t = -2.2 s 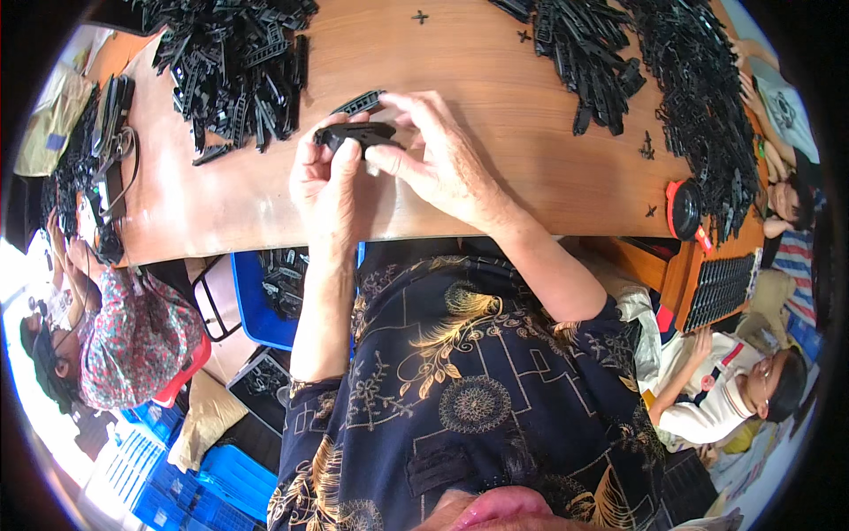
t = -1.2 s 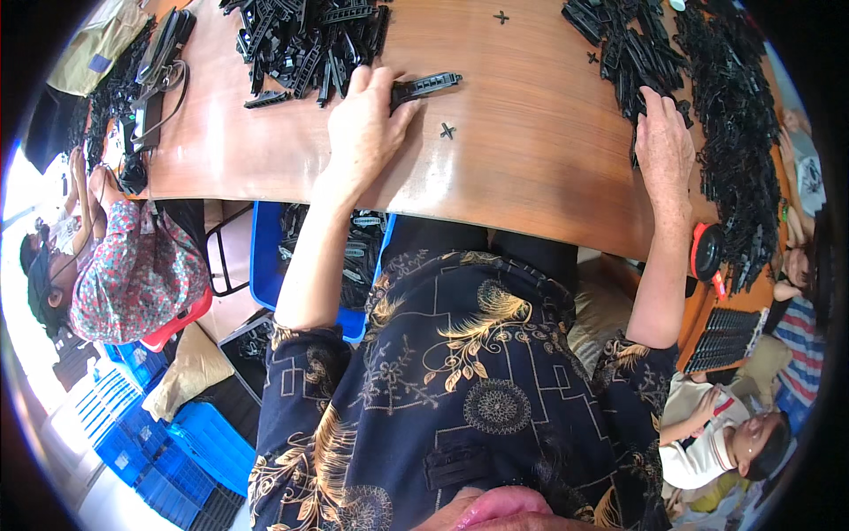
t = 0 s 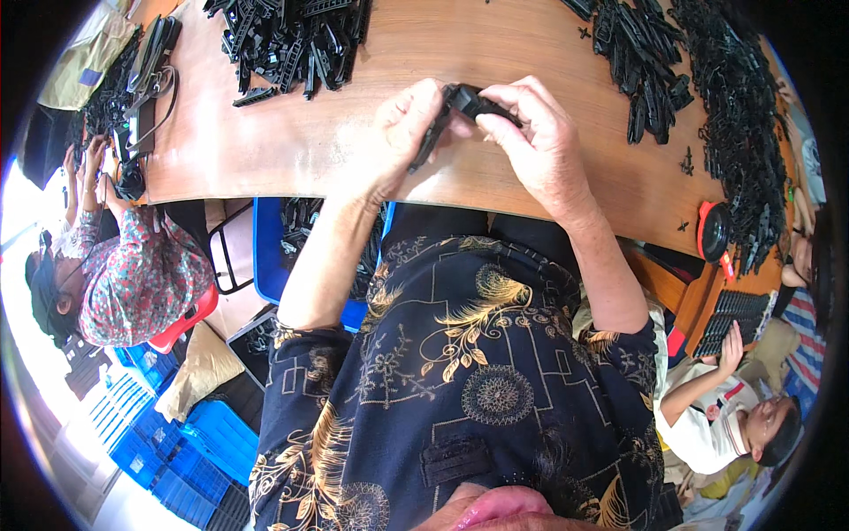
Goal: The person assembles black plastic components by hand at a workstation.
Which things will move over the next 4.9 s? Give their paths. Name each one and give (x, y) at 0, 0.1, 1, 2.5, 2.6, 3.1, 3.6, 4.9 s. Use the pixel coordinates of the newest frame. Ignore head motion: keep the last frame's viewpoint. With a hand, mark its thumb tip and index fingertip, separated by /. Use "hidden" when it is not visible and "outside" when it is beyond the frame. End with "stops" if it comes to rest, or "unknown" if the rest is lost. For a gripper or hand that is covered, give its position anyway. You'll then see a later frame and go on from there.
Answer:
black slotted plastic strip: (431, 133) (442, 112) (385, 180) hidden hidden hidden hidden hidden
black plastic cover: (486, 108) (482, 102) (406, 173) hidden hidden hidden hidden hidden
black slotted plastic strip: hidden hidden hidden hidden hidden (397, 26) (463, 115) (474, 118)
black plastic cover: hidden hidden hidden hidden hidden (580, 60) (539, 119) (489, 125)
left hand: (446, 92)/(464, 105) (467, 108)/(478, 105) (392, 183)/(394, 156) (371, 38)/(360, 9) (375, 37)/(362, 8) (380, 36)/(382, 22) (441, 109)/(463, 97) (484, 133)/(483, 110)
right hand: (481, 125)/(482, 104) (482, 120)/(486, 99) (418, 192)/(429, 175) (590, 48)/(612, 34) (606, 54)/(619, 41) (584, 62)/(589, 57) (539, 125)/(538, 104) (486, 151)/(492, 130)

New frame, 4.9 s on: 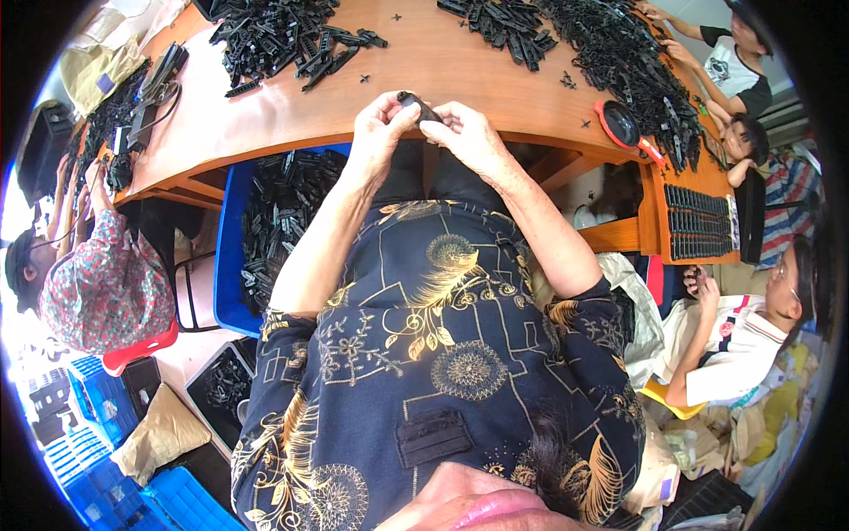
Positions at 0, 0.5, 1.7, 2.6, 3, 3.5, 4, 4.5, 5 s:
black slotted plastic strip: hidden (327, 73) (403, 86) (409, 125) (384, 122) (290, 166) hidden hidden hidden
black plastic cover: hidden (535, 50) (423, 77) (403, 120) (395, 121) (294, 162) hidden hidden hidden
black slotted plastic strip: hidden hidden hidden hidden hidden hidden hidden (299, 65) (393, 102)
black plastic cover: hidden hidden hidden hidden hidden hidden hidden (526, 66) (477, 77)
left hand: (418, 109)/(416, 99) (331, 77)/(330, 67) (397, 92)/(399, 74) (404, 116)/(403, 107) (385, 117)/(386, 104) (301, 174)/(291, 157) (317, 69)/(321, 52) (301, 74)/(298, 61) (375, 100)/(398, 90)
right hand: (422, 129)/(426, 121) (519, 52)/(534, 36) (438, 74)/(429, 71) (411, 129)/(415, 113) (398, 141)/(403, 126) (469, 68)/(482, 46) (541, 58)/(541, 46) (538, 79)/(532, 61) (487, 81)/(475, 71)

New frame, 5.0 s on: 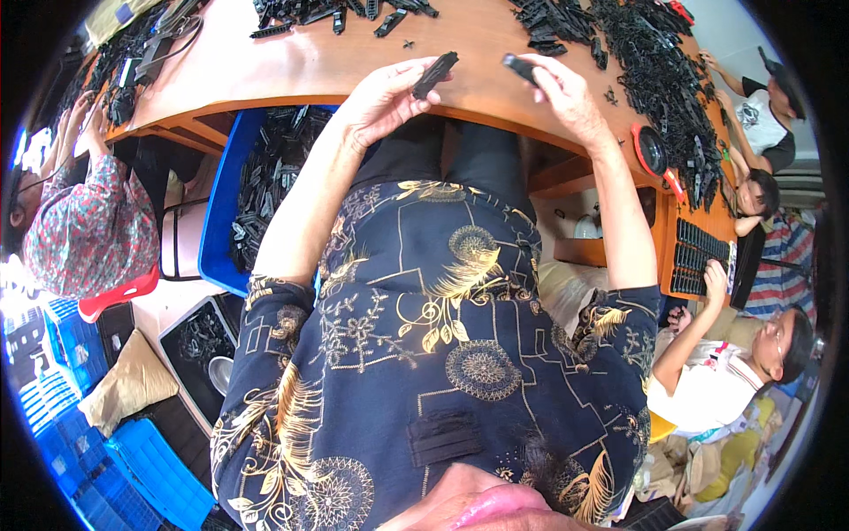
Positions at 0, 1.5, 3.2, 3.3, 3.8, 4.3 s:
black slotted plastic strip: (435, 74) (443, 69) (438, 63) (437, 62) (426, 59) (358, 105)
black plastic cover: (523, 69) (454, 75) (447, 66) (447, 65) (440, 61) (364, 110)
left hand: (418, 68)/(442, 63) (454, 66)/(455, 61) (446, 67)/(437, 44) (448, 68)/(438, 45) (445, 63)/(438, 48) (369, 109)/(366, 90)
right hand: (533, 75)/(522, 62) (449, 97)/(454, 94) (454, 78)/(452, 71) (454, 78)/(452, 73) (446, 81)/(443, 71) (519, 52)/(528, 43)

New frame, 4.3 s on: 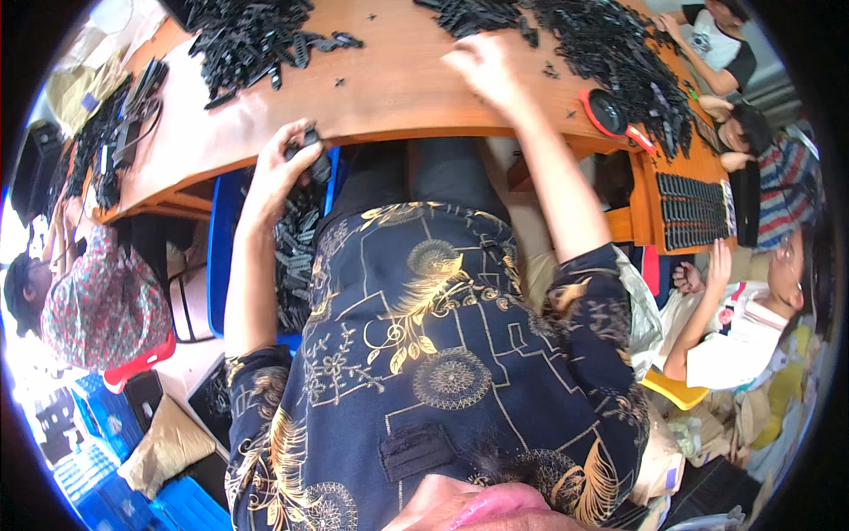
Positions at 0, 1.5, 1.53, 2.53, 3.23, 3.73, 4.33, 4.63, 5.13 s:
black slotted plastic strip: hidden (373, 94) (375, 94) (364, 115) hidden hidden hidden hidden hidden
black plastic cover: hidden (436, 74) (436, 75) (380, 118) hidden hidden hidden hidden hidden
black slotted plastic strip: hidden hidden hidden hidden hidden hidden (353, 87) (371, 104) (364, 90)
black plastic cover: hidden hidden hidden hidden hidden (453, 45) (419, 74) (387, 96) (381, 89)
left hand: (320, 151)/(316, 134) (382, 107)/(367, 87) (387, 107)/(371, 88) (374, 113)/(367, 103) (269, 203)/(263, 188) (311, 61)/(312, 47) (348, 88)/(351, 79) (356, 87)/(369, 86) (369, 88)/(374, 76)
right hand: (448, 58)/(456, 46) (443, 82)/(446, 66) (440, 83)/(445, 67) (383, 128)/(392, 98) (412, 59)/(421, 44) (454, 53)/(445, 40) (430, 75)/(421, 65) (394, 97)/(381, 85) (387, 98)/(385, 86)

